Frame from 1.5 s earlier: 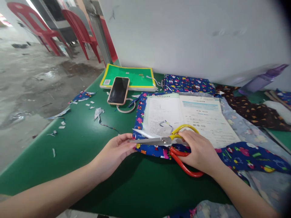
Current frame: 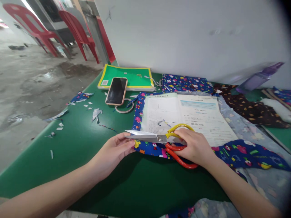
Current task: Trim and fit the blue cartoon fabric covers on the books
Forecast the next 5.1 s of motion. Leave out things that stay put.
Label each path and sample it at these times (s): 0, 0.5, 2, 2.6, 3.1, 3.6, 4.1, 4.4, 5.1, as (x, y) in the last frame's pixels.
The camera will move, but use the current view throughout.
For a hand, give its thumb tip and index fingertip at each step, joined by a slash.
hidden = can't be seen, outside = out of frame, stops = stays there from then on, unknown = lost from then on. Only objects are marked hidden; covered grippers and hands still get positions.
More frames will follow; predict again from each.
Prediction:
scissors with red and yellow handles: (163, 139) (165, 135) (168, 131) (170, 136) (173, 133) (172, 132) (174, 131) (178, 126) (175, 128)
blue cartoon fabric cover: (179, 150) (176, 154) (180, 157) stops
left hand: (135, 141)/(134, 137) (135, 141)/(133, 139) (131, 144)/(133, 140) (133, 142)/(131, 143) (122, 133)/(128, 134) (133, 140)/(130, 142) (122, 132)/(130, 130) (133, 139)/(137, 136) (132, 139)/(131, 142)
right hand: (171, 145)/(174, 136) (171, 143)/(175, 135) (176, 144)/(179, 131) (176, 145)/(182, 133) (178, 143)/(186, 130) (178, 143)/(186, 131) (179, 141)/(187, 129) (180, 139)/(189, 128) (179, 142)/(187, 129)

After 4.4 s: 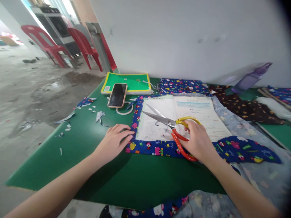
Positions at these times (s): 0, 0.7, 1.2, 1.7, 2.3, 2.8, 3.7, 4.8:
scissors with red and yellow handles: (172, 124) (170, 126) (169, 127) (176, 121) (166, 128) (161, 137) (167, 137) (159, 136)
blue cartoon fabric cover: (174, 151) (174, 151) (174, 151) (174, 151) (169, 149) (171, 146) (169, 149) (171, 146)
left hand: (131, 136)/(135, 134) (130, 135)/(129, 139) (130, 139)/(130, 136) (125, 128)/(132, 130) (133, 141)/(134, 134) (132, 139)/(132, 133) (133, 138)/(135, 133) (133, 139)/(131, 133)
right hand: (174, 136)/(182, 125) (173, 138)/(180, 127) (172, 138)/(179, 126) (175, 134)/(182, 121) (168, 139)/(173, 126) (169, 145)/(170, 131) (178, 143)/(174, 130) (167, 143)/(168, 130)

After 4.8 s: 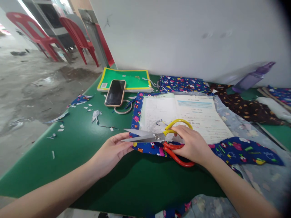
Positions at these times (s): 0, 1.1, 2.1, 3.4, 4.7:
scissors with red and yellow handles: (161, 137) (159, 138) (180, 119) (198, 112) (165, 128)
blue cartoon fabric cover: (174, 149) (173, 151) (181, 152) (187, 156) (184, 165)
left hand: (132, 142)/(131, 135) (133, 143)/(131, 136) (136, 137)/(136, 134) (137, 139)/(133, 139) (160, 155)/(154, 155)
right hand: (169, 146)/(170, 132) (169, 144)/(170, 135) (184, 129)/(192, 121) (201, 123)/(208, 119) (175, 150)/(163, 135)

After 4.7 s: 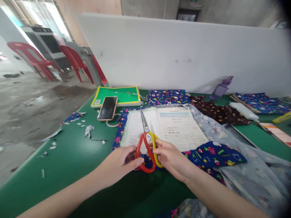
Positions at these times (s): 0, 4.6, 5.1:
scissors with red and yellow handles: (147, 134) (78, 140) (78, 140)
left hand: (143, 158)/(140, 161) (112, 177)/(121, 170) (113, 178)/(121, 172)

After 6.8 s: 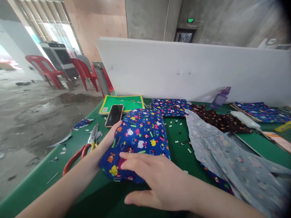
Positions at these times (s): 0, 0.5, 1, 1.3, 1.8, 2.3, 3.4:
blue cartoon fabric cover: (140, 140) (141, 153) (145, 147) (148, 150) (150, 158) (151, 155) (152, 154)
left hand: (125, 120)/(133, 128) (127, 140)/(127, 136) (131, 140)/(132, 134) (134, 143)/(134, 137) (137, 151)/(138, 145) (132, 135)/(137, 139) (136, 161)/(140, 153)
right hand: (127, 197)/(122, 172) (165, 136)/(166, 137) (168, 137)/(169, 142) (167, 142)/(170, 144) (173, 149)/(178, 148) (176, 146)/(182, 148) (165, 185)/(163, 184)

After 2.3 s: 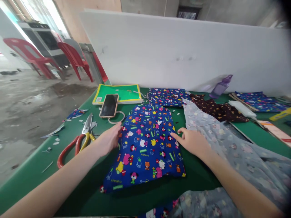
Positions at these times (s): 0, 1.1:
left hand: (126, 125)/(132, 128) (130, 150)/(134, 143)
right hand: (172, 135)/(178, 137) (159, 171)/(157, 171)

